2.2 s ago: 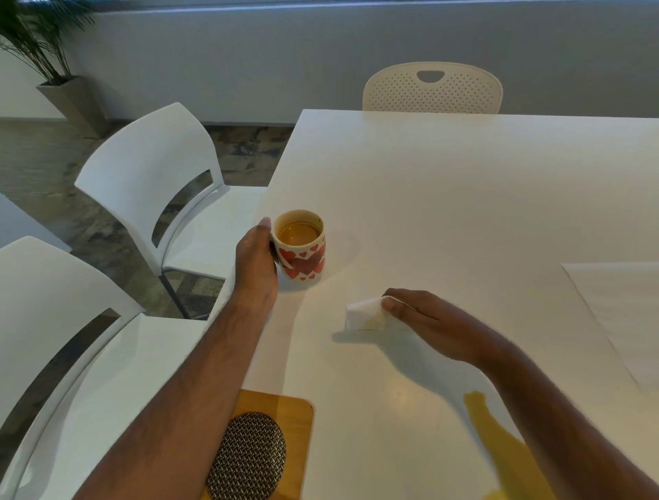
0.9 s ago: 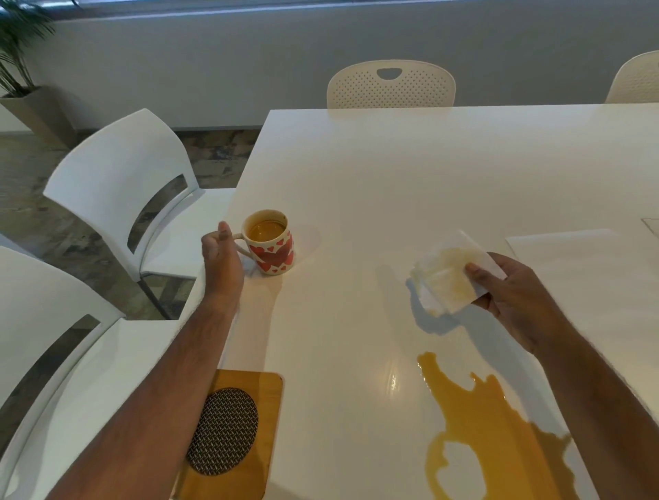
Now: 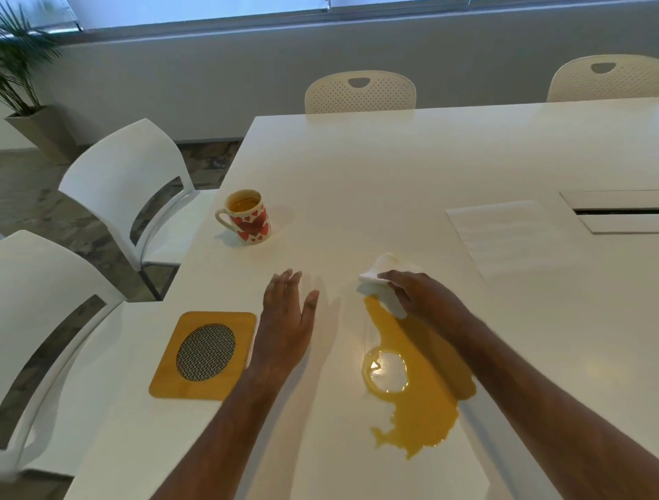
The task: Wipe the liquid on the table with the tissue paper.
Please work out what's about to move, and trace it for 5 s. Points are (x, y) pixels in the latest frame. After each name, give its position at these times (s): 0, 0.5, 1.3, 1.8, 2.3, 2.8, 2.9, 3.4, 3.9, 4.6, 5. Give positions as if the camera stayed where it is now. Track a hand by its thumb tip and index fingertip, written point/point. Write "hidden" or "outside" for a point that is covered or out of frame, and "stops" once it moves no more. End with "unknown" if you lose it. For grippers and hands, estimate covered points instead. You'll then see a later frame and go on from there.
white tissue paper: (383, 274) (380, 308) (495, 379) (408, 333) (387, 387) (394, 398) (393, 399) (405, 403) (479, 338) (416, 411) (505, 368)
left hand: (312, 292)/(299, 272) (327, 340)/(314, 309) stops
right hand: (391, 294)/(381, 277) (394, 320)/(373, 310) (520, 372)/(511, 374) (428, 342)/(411, 334) (408, 413)/(391, 411) (408, 407)/(390, 376) (405, 409)/(384, 381) (423, 419)/(424, 424) (495, 349)/(496, 348) (439, 459)/(420, 452) (536, 392)/(518, 360)

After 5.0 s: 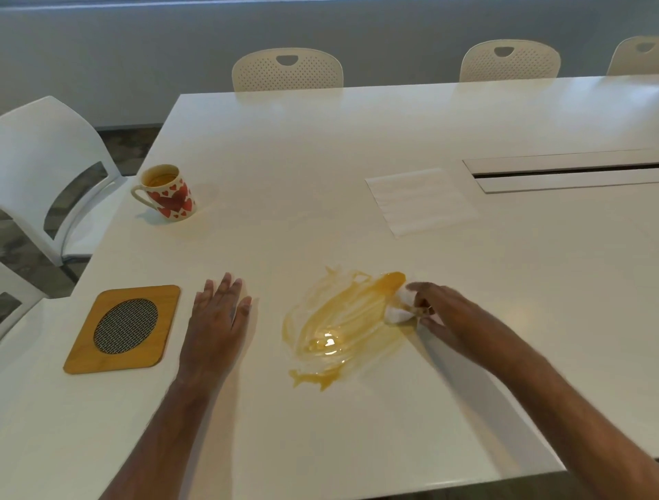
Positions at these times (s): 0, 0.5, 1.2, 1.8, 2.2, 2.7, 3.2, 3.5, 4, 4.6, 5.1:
white tissue paper: (403, 305) (311, 361) (339, 285) (393, 303) (359, 350) (362, 305) (345, 295) (333, 301) (334, 300) (343, 271) (267, 264)
left hand: (245, 300)/(239, 280) (244, 300)/(238, 281) (234, 297)/(234, 282) (235, 298)/(235, 283) (236, 297)/(235, 283) (243, 301)/(237, 285) (240, 307)/(233, 290) (231, 314)/(223, 298) (223, 320)/(212, 304) (171, 342)/(161, 318) (1, 415)/outside
right hand: (426, 321)/(411, 297) (343, 376)/(322, 380) (352, 284)/(347, 283) (411, 307)/(394, 304) (395, 343)/(374, 349) (390, 307)/(386, 306) (377, 300)/(375, 302) (367, 309)/(361, 311) (361, 311)/(356, 310) (344, 306)/(339, 299) (196, 324)/(182, 306)

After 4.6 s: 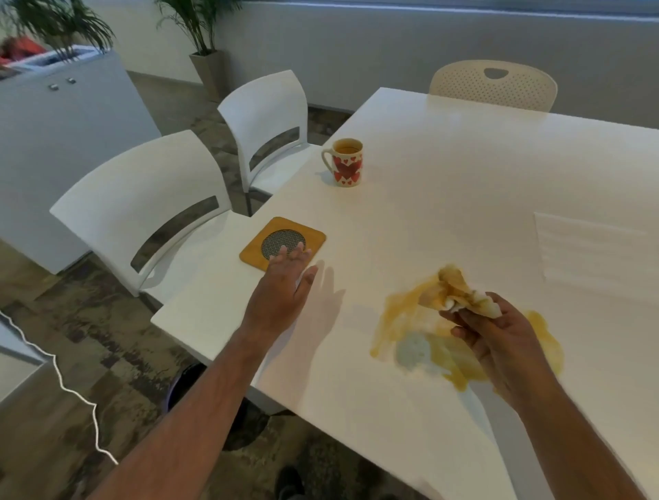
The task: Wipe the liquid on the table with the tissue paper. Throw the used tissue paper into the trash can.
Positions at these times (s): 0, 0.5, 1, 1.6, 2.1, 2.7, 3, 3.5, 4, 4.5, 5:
white tissue paper: (458, 294) (390, 254) (269, 237) (183, 275) (187, 353) (204, 401) (204, 401) (204, 401) hidden hidden hidden
left hand: (312, 268)/(309, 249) (210, 260)/(203, 235) (74, 279)/(67, 259) outside outside (23, 300)/(15, 283) (80, 274)/(74, 254) (191, 250)/(188, 226) (312, 240)/(310, 218) (399, 251)/(399, 226) (452, 259)/(452, 233)
right hand: (464, 310)/(463, 301) (339, 261)/(336, 243) (182, 244)/(177, 229) (86, 278)/(85, 273) (111, 325)/(102, 297) (109, 278)/(122, 260) (145, 264)/(166, 240) (252, 253)/(271, 226) (385, 260)/(399, 234) (495, 284)/(505, 259) (549, 298)/(569, 278)

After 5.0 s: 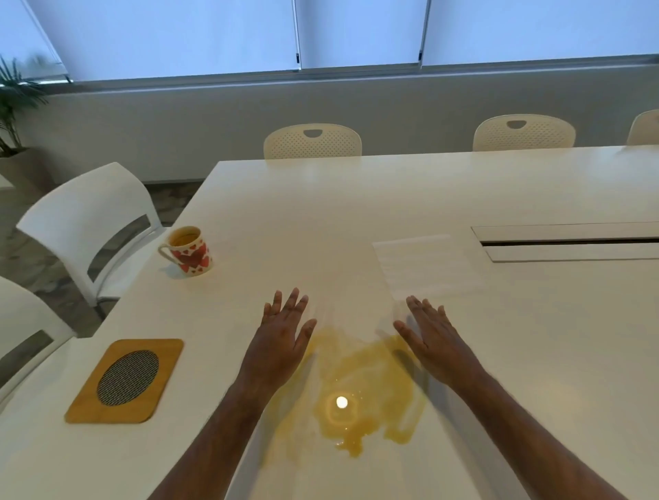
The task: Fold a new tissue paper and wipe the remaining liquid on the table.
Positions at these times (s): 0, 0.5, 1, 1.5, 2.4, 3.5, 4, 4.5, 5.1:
white tissue paper: (426, 266) (426, 266) (424, 270) (395, 244) (383, 321) (377, 289) (380, 328) (379, 334) (388, 347)
left hand: (311, 321)/(305, 294) (319, 318)/(313, 292) (318, 313)/(311, 286) (335, 293)/(323, 269) (351, 299)/(354, 295) (404, 334)/(381, 327) (353, 299)/(347, 285) (350, 308)/(352, 303) (354, 311)/(359, 313)
right hand: (397, 325)/(408, 298) (411, 303)/(416, 283) (421, 299)/(423, 300) (432, 243)/(430, 237) (438, 277)/(420, 274) (396, 287)/(376, 289) (399, 305)/(393, 284) (394, 328)/(391, 298) (414, 330)/(396, 321)

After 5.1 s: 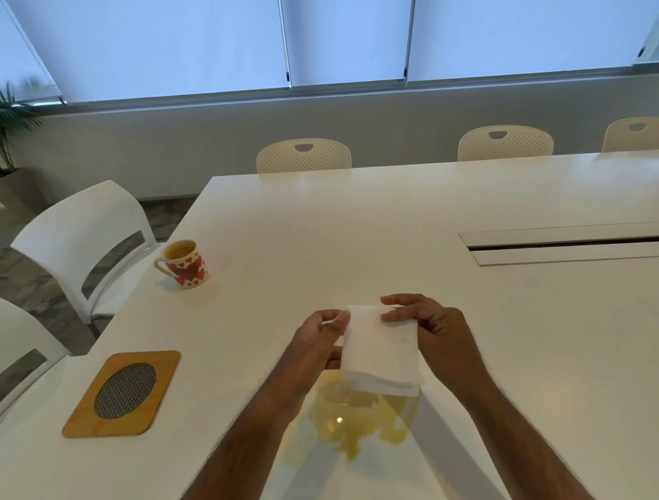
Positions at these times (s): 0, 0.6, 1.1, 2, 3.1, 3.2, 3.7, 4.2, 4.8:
white tissue paper: (380, 349) (376, 349) (378, 353) (355, 344) (345, 316) (334, 318) (277, 362) (267, 417) (269, 397)
left hand: (345, 314)/(350, 317) (353, 335)/(349, 327) (340, 347)/(349, 341) (332, 334)/(331, 326) (241, 346)/(240, 322) stops
right hand: (403, 331)/(385, 322) (386, 340)/(368, 330) (387, 350)/(373, 341) (361, 347)/(354, 341) (359, 329)/(351, 320) (351, 331)/(341, 322) (303, 371)/(282, 362) (290, 421)/(267, 413) (287, 395)/(273, 400)

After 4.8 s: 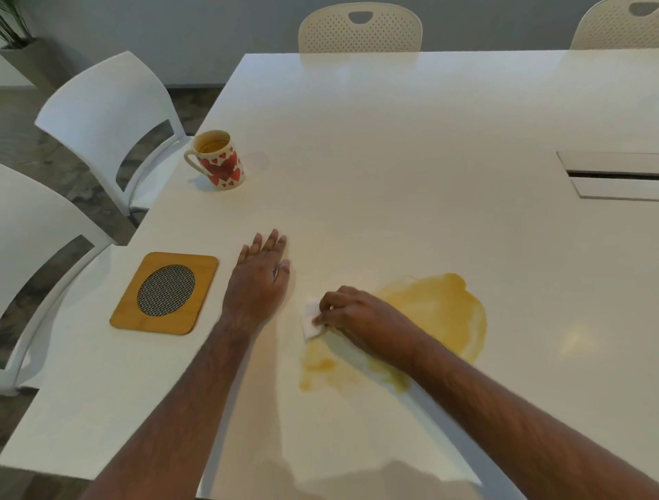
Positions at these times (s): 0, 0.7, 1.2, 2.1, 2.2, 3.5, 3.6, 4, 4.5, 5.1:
white tissue paper: (313, 319) (286, 367) (340, 285) (418, 254) (399, 259) (333, 311) (326, 324) (461, 285) (387, 320) (478, 326)
right hand: (333, 319)/(317, 322) (309, 366)/(286, 365) (359, 303)/(339, 295) (425, 272)/(414, 257) (405, 277)/(394, 264) (359, 334)/(337, 326) (361, 345)/(332, 337) (471, 308)/(461, 296) (399, 351)/(383, 335) (487, 345)/(484, 339)

